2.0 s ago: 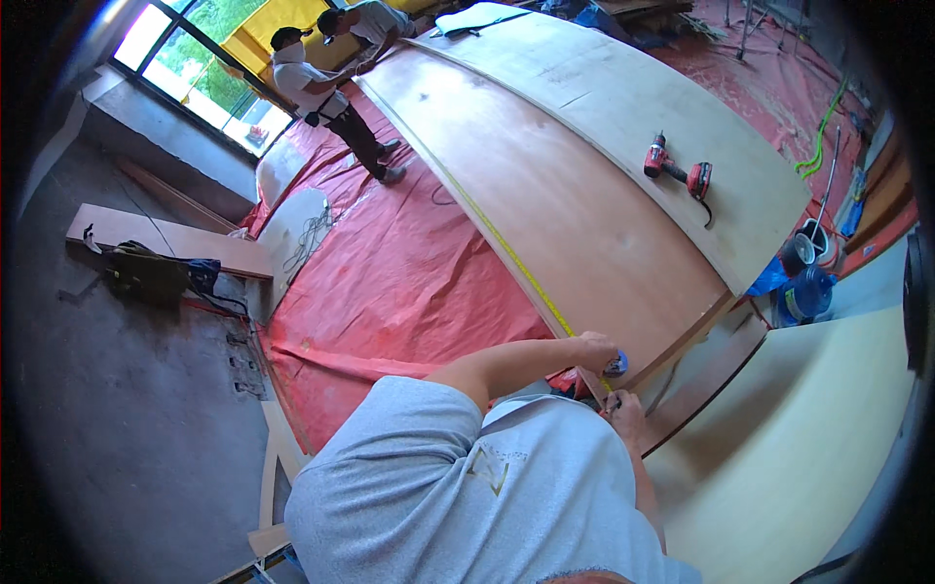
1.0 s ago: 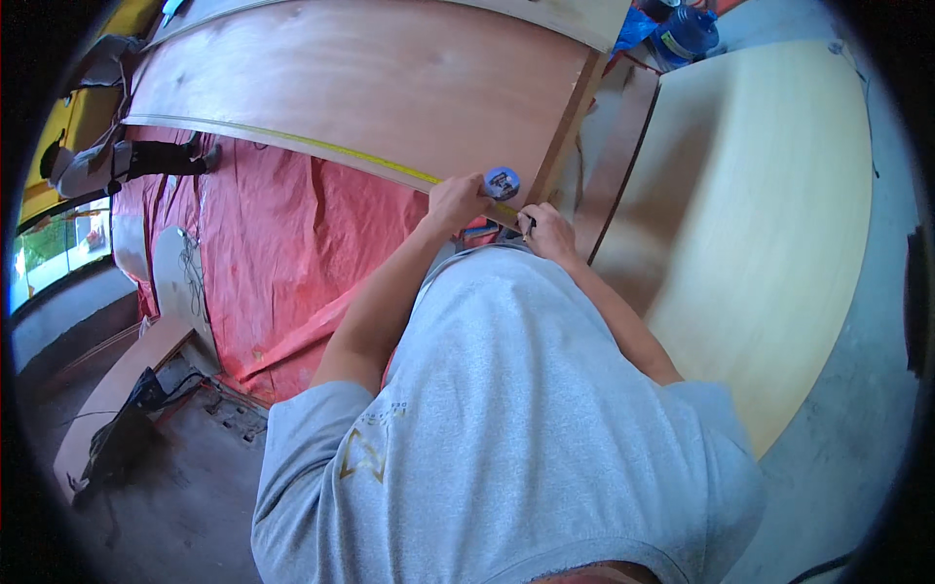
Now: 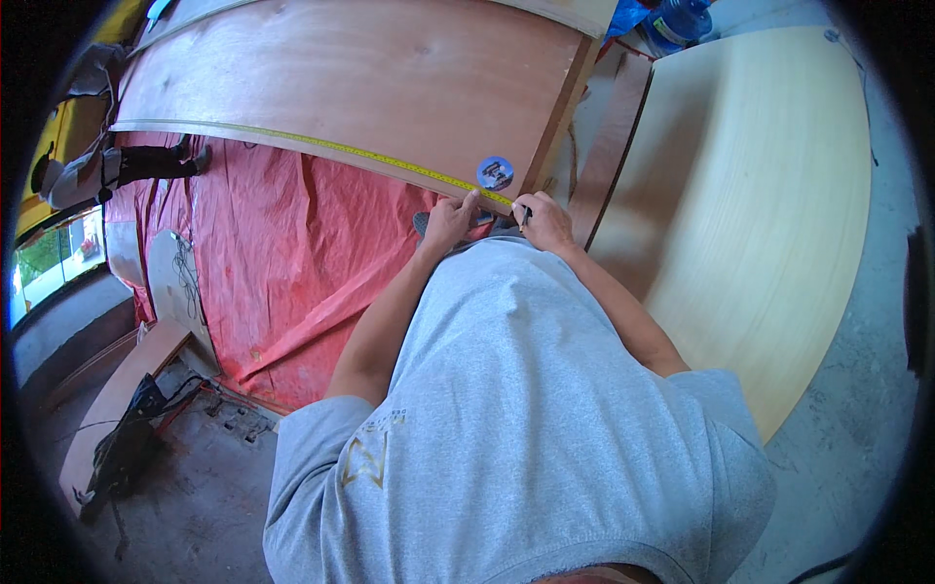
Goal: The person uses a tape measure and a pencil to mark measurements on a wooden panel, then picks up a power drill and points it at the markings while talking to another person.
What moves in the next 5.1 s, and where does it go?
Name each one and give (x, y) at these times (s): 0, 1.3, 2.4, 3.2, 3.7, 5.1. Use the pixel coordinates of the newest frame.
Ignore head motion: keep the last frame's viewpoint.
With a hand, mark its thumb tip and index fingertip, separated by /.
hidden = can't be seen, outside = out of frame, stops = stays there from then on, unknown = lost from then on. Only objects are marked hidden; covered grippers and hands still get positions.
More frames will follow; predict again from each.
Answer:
yellow and black tape measure: (511, 209) (539, 217) (546, 218) (530, 226) (529, 231) (522, 227)
dark pencil: (526, 216) hidden (585, 207) (542, 214) (541, 216) (530, 214)
left hand: (477, 189)/(475, 210) (515, 194)/(527, 201) (524, 196)/(535, 195) (519, 206)/(528, 204) stops
right hand: (516, 202)/(520, 204) (523, 201)/(531, 205) (551, 185)/(550, 180) (520, 199)/(518, 187) (513, 206)/(515, 197) (506, 205)/(508, 198)

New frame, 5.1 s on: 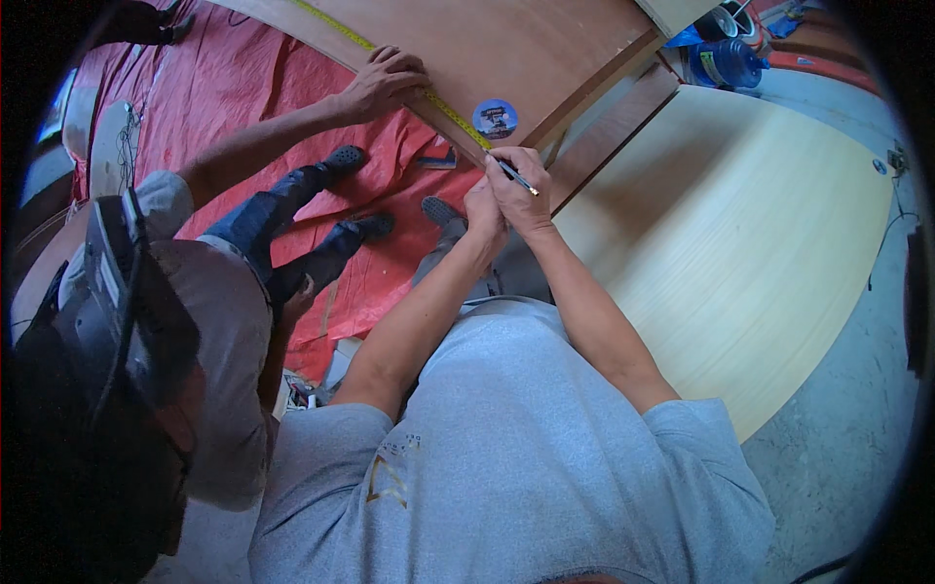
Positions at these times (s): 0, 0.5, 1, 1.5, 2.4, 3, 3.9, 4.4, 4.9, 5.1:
yellow and black tape measure: (497, 187) (494, 180) (496, 174) (508, 171) (508, 171) (516, 173) (526, 173) (517, 187) stops
dark pencil: (516, 177) (517, 172) (517, 170) (522, 169) (522, 166) (529, 155) outside hidden hidden hidden
left hand: (495, 164)/(509, 160) (494, 160)/(510, 156) (497, 158)/(511, 153) (502, 161)/(516, 157) (500, 158)/(515, 153) (511, 148)/(523, 154) (510, 140)/(520, 147) (498, 161)/(510, 164) stops
right hand: (492, 156)/(497, 150) (493, 152)/(498, 147) (495, 153)/(500, 146) (499, 153)/(503, 146) (499, 152)/(503, 147) (505, 145)/(505, 140) outside unknown

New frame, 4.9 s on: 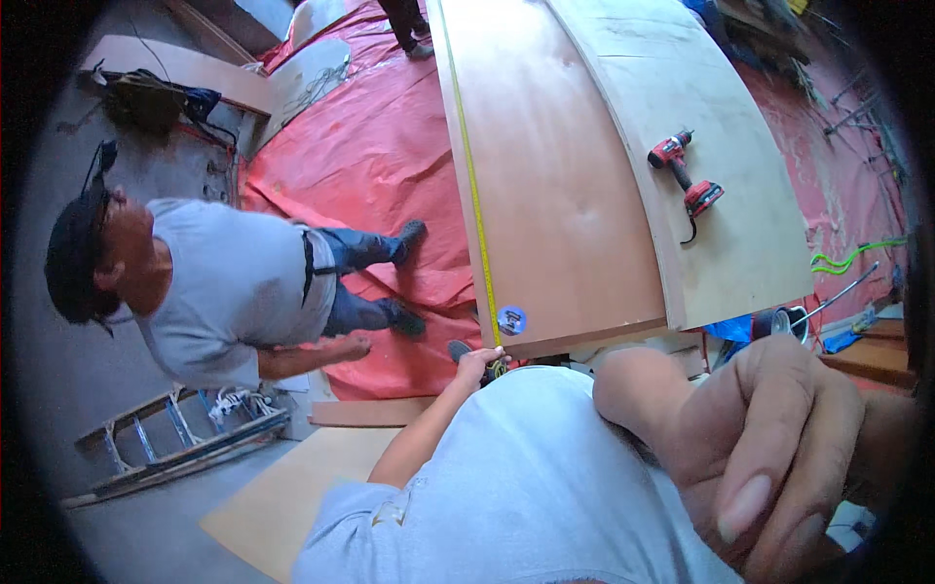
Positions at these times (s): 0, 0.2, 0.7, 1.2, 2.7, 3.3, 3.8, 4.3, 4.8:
dark pencil: hidden hidden hidden (614, 273) (595, 301) (601, 296) (605, 300) (594, 298) (595, 299)

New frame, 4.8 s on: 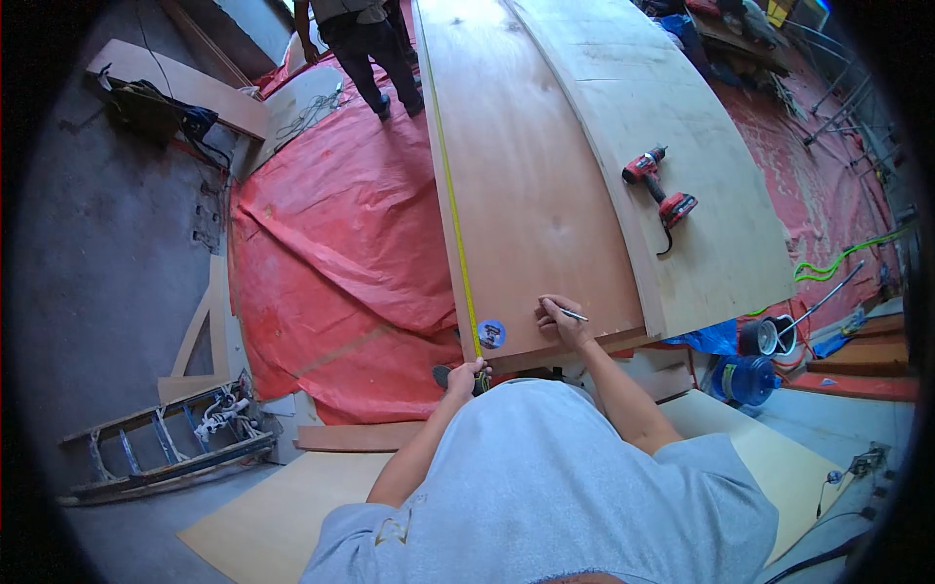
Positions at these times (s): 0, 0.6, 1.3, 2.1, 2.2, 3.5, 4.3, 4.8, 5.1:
dark pencil: (568, 312) (568, 313) (563, 311) (544, 313) (562, 300) (567, 312) (562, 314) (537, 279) (488, 295)
right hand: (546, 298)/(539, 298) (545, 298)/(538, 298) (544, 296)/(536, 297) (539, 299)/(534, 314) (539, 286)/(536, 306) (547, 295)/(541, 312) (534, 313)/(537, 316) (521, 307)/(525, 310) (485, 320)/(483, 319)

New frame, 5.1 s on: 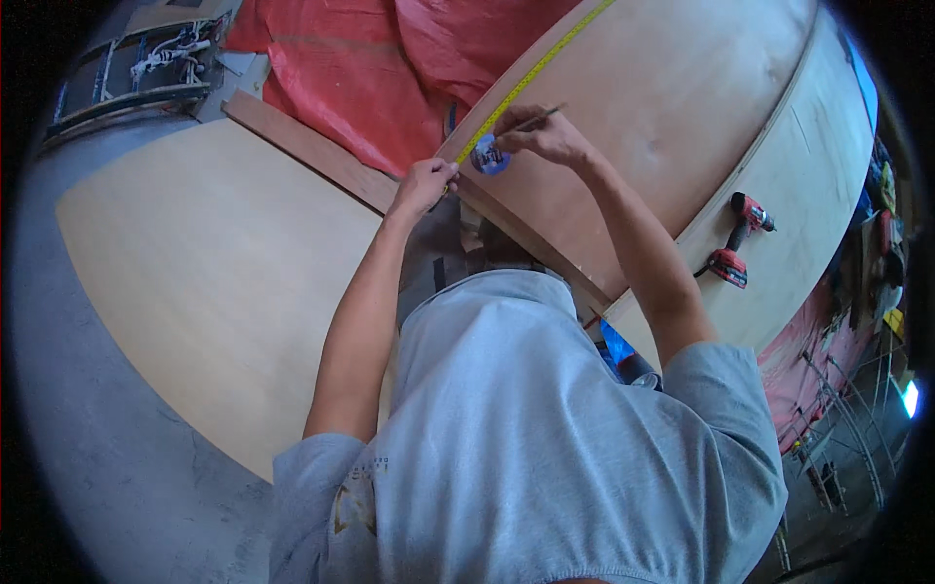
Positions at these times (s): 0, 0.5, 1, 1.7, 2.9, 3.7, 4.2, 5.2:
dark pencil: (532, 120) (487, 102) (483, 104) (480, 85) (478, 141) (457, 127) (522, 68) (557, 94)
right hand: (503, 138)/(500, 134) (473, 126)/(468, 124) (473, 129)/(470, 125) (463, 128)/(465, 124) (494, 139)/(479, 133) (471, 133)/(478, 122) (512, 70)/(503, 96) (535, 93)/(527, 115)

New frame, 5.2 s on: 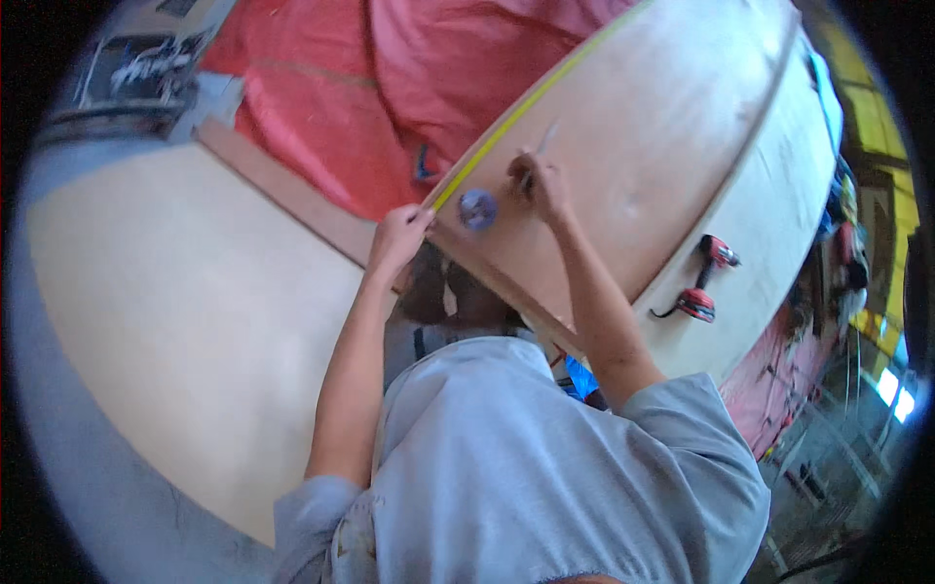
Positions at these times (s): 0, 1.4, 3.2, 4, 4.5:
dark pencil: (539, 150) (476, 159) (469, 165) stops
right hand: (518, 149)/(509, 170) (454, 189)/(451, 183) stops

